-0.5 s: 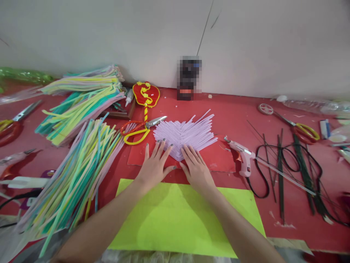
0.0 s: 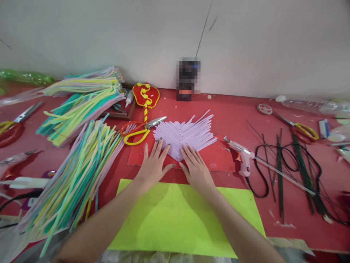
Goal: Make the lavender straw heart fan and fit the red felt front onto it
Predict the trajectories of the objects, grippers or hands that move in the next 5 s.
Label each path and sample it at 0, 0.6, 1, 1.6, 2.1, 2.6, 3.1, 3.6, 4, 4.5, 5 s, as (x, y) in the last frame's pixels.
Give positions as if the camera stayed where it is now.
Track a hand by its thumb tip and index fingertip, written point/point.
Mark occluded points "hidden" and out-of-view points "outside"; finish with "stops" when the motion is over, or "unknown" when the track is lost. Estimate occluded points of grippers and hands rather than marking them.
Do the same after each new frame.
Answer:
left hand: (172, 163)/(169, 145) (173, 164)/(171, 147) (173, 164)/(172, 147) (173, 164)/(172, 147) (173, 164)/(172, 147) (179, 178)/(182, 160) (180, 175)/(183, 160) unknown
right hand: (182, 163)/(180, 149) (182, 163)/(181, 149) (240, 148)/(242, 150) (240, 161)/(247, 160) (247, 157)/(250, 155) (191, 161)/(189, 147) stops

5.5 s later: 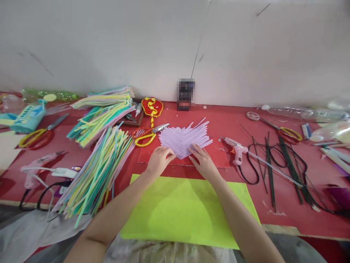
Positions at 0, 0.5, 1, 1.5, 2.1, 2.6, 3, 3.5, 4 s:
loose bunch of pastel straws: (100, 169) (100, 169) (100, 169) (100, 169) (102, 169) (105, 170) (117, 169) (118, 170) (123, 171)
left hand: (175, 155)/(173, 157) (172, 156)/(173, 156) (162, 160)/(163, 161) (131, 160)/(133, 155) (110, 180)/(111, 169) (99, 182)/(95, 168) (111, 185)/(112, 174) (109, 190)/(120, 178) (108, 176)/(103, 170)
right hand: (192, 156)/(188, 149) (178, 161)/(174, 154) (164, 174)/(164, 158) (165, 174)/(162, 165) (126, 172)/(118, 167) (128, 172)/(118, 170) (130, 170)/(123, 170) (124, 171)/(125, 168) (131, 170)/(135, 160)

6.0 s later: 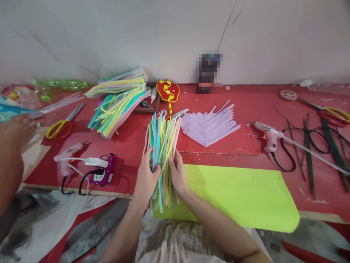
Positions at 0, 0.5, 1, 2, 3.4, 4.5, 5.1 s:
loose bunch of pastel straws: (163, 157) (163, 157) (170, 161) (172, 161) (174, 162) (168, 164) (162, 164)
left hand: (157, 164)/(152, 148) (171, 171)/(165, 153) (161, 167)/(158, 154) (173, 180)/(171, 176) (148, 165)/(146, 164) (153, 165)/(147, 161) (141, 166)/(142, 165)
right hand: (170, 158)/(172, 148) (174, 154)/(171, 150) (171, 156)/(171, 154) (175, 161)/(167, 159) (171, 159)/(170, 155) (167, 162)/(165, 159) (158, 162)/(162, 158)

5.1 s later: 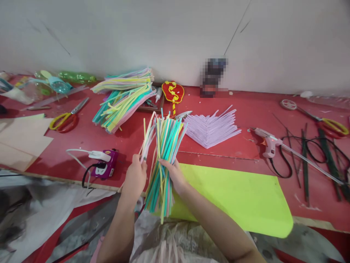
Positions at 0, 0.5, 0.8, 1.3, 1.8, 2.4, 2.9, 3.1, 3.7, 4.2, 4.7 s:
loose bunch of pastel straws: (165, 161) (148, 145) (145, 145) (145, 145) (144, 146) (149, 145) stops
tied bundle of pastel straws: (126, 106) (126, 106) (126, 106) (126, 106) (126, 106) (126, 106) (128, 104) (145, 107) (227, 122) (232, 135) (238, 137)
pale green hooked straw: hidden hidden hidden hidden hidden hidden hidden hidden hidden (195, 109) (185, 111)
pale yellow straw: hidden hidden hidden hidden hidden hidden hidden hidden hidden (214, 157) (222, 162)
left hand: (142, 162)/(144, 161) (142, 159)/(143, 158) (144, 154)/(144, 156) (151, 161)/(150, 149) (151, 165)/(153, 150) (144, 125)/(143, 115) (139, 99)/(143, 99) unknown
right hand: (160, 159)/(163, 156) (141, 147)/(147, 139) (147, 148)/(150, 137) (156, 150)/(153, 142) (156, 154)/(156, 150) (156, 152)/(153, 150) (158, 154)/(152, 151) (158, 153)/(153, 150) (236, 128)/(228, 116) (249, 129)/(240, 126) (256, 132)/(244, 126)

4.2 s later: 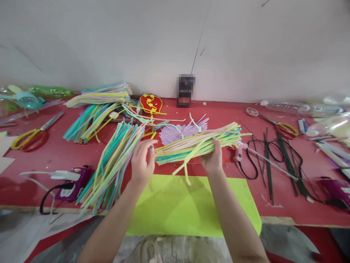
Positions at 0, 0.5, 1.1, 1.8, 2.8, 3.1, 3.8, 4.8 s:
bent mint green straw: (195, 123) (195, 123) (195, 123) (195, 123) (194, 137) (197, 132) (174, 86) hidden
pale green hooked straw: (159, 124) (161, 123) (161, 118) (164, 112) (172, 113) stops
pale pink straw: (161, 120) (161, 120) (163, 115) (165, 109) (168, 108) (168, 108) (196, 90) (166, 110)
pale yellow straw: (186, 167) (193, 171) (190, 171) stops
left hand: (151, 149)/(157, 143) (153, 124)/(158, 113) (154, 116)/(154, 116) (145, 107)/(148, 107) (192, 136)/(192, 137) (195, 134)/(191, 136) (190, 88)/(185, 87) (164, 113)/(164, 106)

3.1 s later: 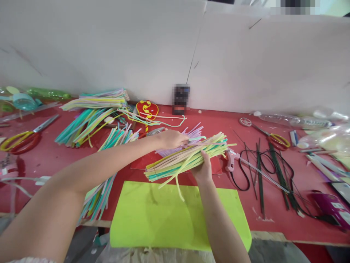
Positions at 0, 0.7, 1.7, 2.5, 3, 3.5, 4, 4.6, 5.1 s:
bent mint green straw: (189, 141) (166, 97) hidden hidden hidden hidden hidden hidden hidden
pale pink straw: (161, 117) (188, 100) (162, 117) (150, 113) hidden hidden hidden hidden hidden
pale yellow straw: (177, 181) (180, 181) (179, 180) (177, 182) (177, 181) (177, 182) (176, 181) (175, 180) (175, 163)
left hand: (186, 143)/(183, 145) (181, 100)/(178, 98) (159, 119)/(160, 113) (136, 109)/(136, 111) unknown

